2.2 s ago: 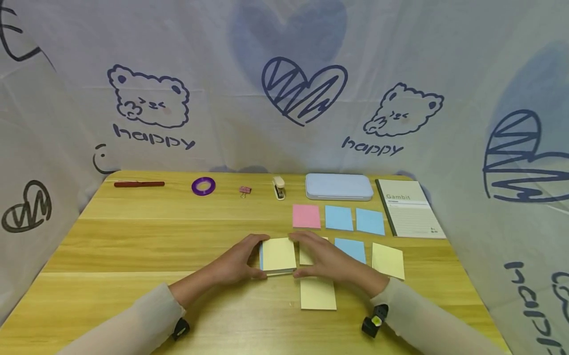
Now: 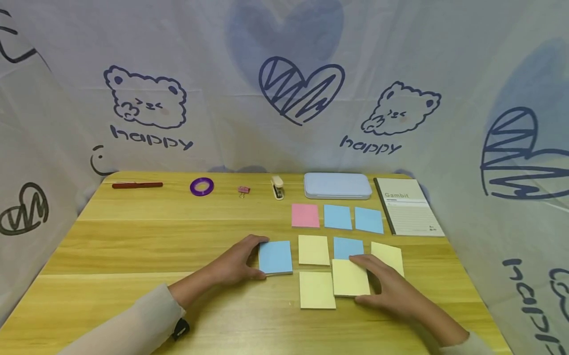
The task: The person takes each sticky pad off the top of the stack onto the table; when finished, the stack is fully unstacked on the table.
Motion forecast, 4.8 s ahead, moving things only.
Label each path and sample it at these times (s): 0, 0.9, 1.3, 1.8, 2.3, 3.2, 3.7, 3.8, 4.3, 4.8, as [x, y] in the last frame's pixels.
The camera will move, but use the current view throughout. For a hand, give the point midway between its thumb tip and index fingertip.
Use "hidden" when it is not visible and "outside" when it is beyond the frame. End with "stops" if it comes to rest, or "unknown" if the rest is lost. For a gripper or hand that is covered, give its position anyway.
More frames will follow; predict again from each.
yellow sticky pad: [350, 277] [361, 290] [359, 292] stops
blue sticky pad: [276, 256] [276, 256] [276, 256] [276, 256] [276, 256] [273, 258] [289, 260] [298, 261] [354, 270] [394, 286]
right hand: [346, 272] [356, 283] [353, 285] [339, 272] [298, 253] [280, 253] [294, 254] [301, 255] [352, 266] [390, 281]

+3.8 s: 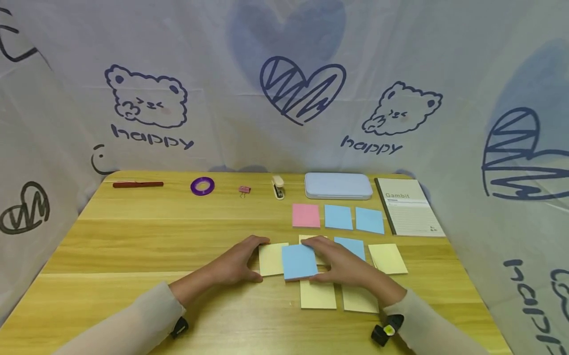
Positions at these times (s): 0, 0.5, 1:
blue sticky pad: [300, 261] [354, 270] [394, 286]
right hand: [302, 255] [352, 266] [391, 281]

